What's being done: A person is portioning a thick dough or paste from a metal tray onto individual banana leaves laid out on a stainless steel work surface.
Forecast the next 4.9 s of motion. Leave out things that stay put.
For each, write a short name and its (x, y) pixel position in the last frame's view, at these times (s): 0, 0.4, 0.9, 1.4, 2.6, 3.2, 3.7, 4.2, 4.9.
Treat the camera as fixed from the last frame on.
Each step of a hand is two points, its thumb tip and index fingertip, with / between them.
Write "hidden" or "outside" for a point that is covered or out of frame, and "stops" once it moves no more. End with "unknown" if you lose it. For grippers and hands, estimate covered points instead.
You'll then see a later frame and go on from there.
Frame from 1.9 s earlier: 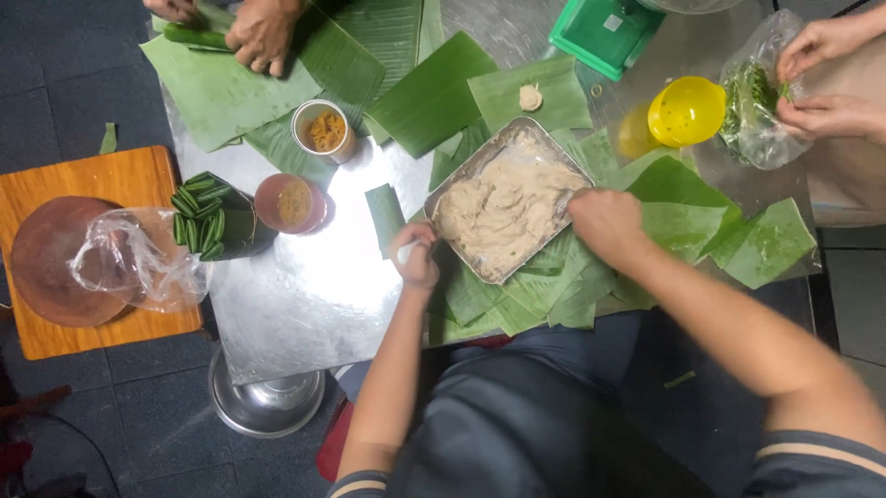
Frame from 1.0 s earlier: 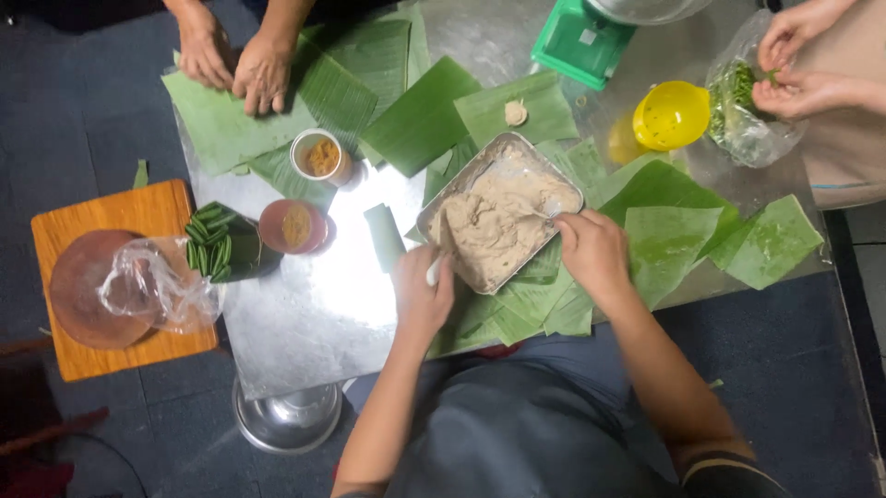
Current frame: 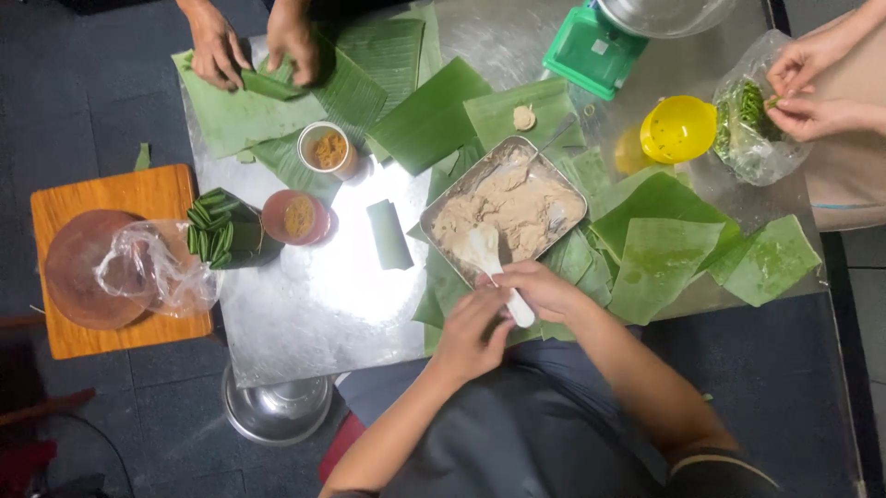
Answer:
metal tray of dough: (503, 214) (507, 215) (498, 219) (496, 222) (469, 205) (482, 215) (493, 224) (497, 230) (500, 227)
white plastic rice paddle: (496, 271) (491, 233) (457, 221) (527, 238) (472, 237) (520, 227) (536, 202) (488, 235) (532, 257)
left hand: (509, 314)/(509, 293) (465, 271)/(461, 282) (435, 262)/(440, 272) (433, 263)/(437, 274) (423, 256)/(423, 271) (449, 275)/(449, 290) (462, 299)/(452, 292) (461, 293)/(452, 280) (453, 283)/(450, 276)
right hand: (493, 275)/(486, 279) (513, 248)/(511, 233) (482, 236)/(481, 237) (545, 247)/(544, 250) (497, 246)/(502, 248) (538, 254)/(529, 234) (552, 237)/(552, 237) (491, 273)/(498, 264) (553, 287)/(543, 278)

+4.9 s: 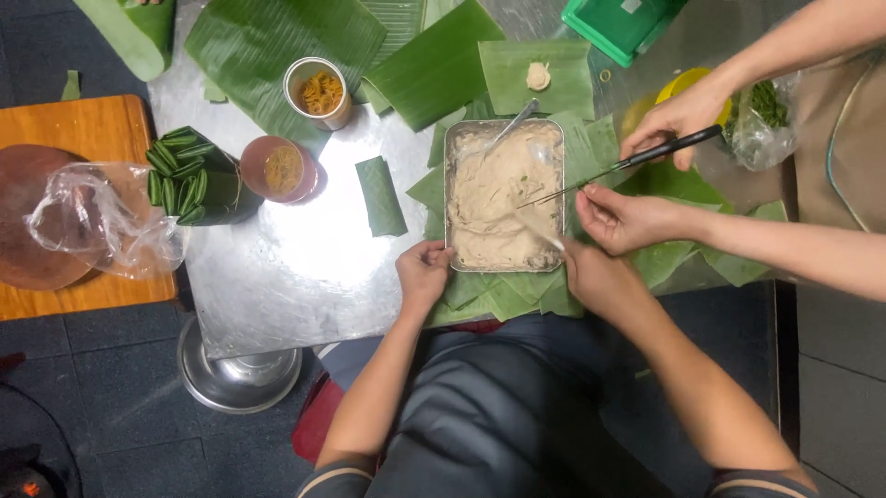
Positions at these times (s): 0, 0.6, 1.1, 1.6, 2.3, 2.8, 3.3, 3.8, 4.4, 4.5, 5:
white plastic rice paddle: (541, 228) (489, 238) (523, 233) (553, 164) (497, 205) (515, 246) (529, 198) (474, 222) (518, 218) (504, 213) (457, 209)
left hand: (449, 252)/(446, 245) (449, 250)/(446, 245) (438, 233)/(436, 228) (433, 221)/(434, 216) (431, 224)/(434, 222) (430, 216)/(434, 214) (428, 213)/(434, 209) (424, 208)/(430, 208) (419, 188)/(424, 184) (414, 195)/(417, 189) (424, 207)/(423, 204)
right hand: (563, 260)/(550, 250) (504, 279)/(502, 259) (553, 253)/(550, 246) (564, 181)/(561, 178) (509, 204)/(522, 212) (541, 256)/(543, 254) (546, 215)/(544, 206) (492, 229)/(489, 228) (545, 228)/(548, 236) (532, 218)/(540, 226) (489, 212)/(495, 221)

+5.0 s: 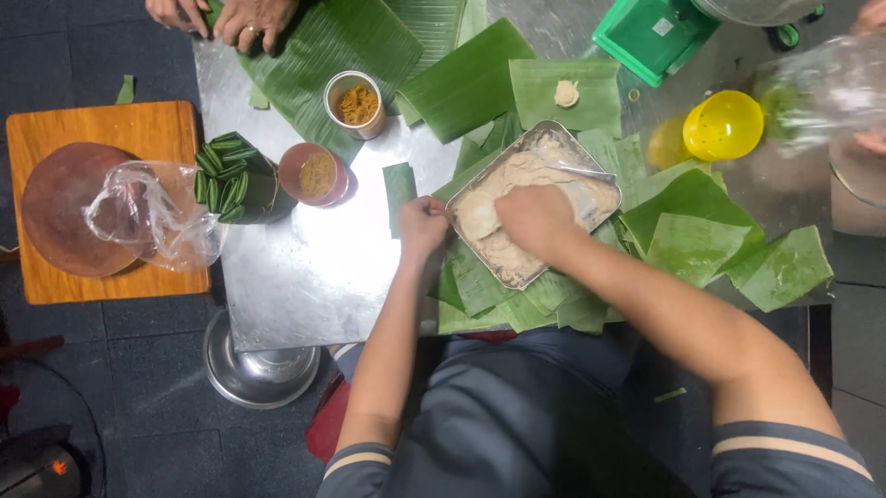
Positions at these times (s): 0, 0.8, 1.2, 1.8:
white plastic rice paddle: (483, 219) (534, 212) (517, 222) (525, 234)
left hand: (451, 216)/(450, 213) (450, 169)/(455, 161) (471, 266)/(462, 276) (475, 252)/(467, 267)
right hand: (514, 223)/(520, 232) (559, 223)/(565, 222) (549, 233)/(542, 220) (577, 236)/(534, 234)

